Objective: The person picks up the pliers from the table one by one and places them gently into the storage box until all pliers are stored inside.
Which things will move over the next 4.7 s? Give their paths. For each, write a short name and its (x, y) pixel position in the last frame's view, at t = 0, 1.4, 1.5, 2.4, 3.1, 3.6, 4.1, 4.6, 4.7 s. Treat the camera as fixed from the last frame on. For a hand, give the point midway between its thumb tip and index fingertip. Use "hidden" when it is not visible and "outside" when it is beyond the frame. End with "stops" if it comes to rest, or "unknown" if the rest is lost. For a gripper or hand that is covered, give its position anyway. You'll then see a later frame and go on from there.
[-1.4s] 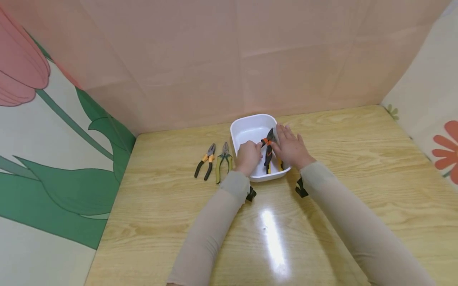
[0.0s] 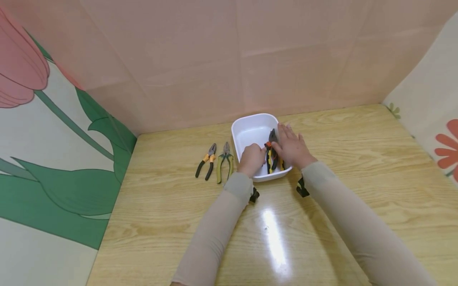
left hand: (274, 153) (276, 152) (276, 151) (274, 145) (268, 134) (261, 133) (253, 131) (241, 132) unknown

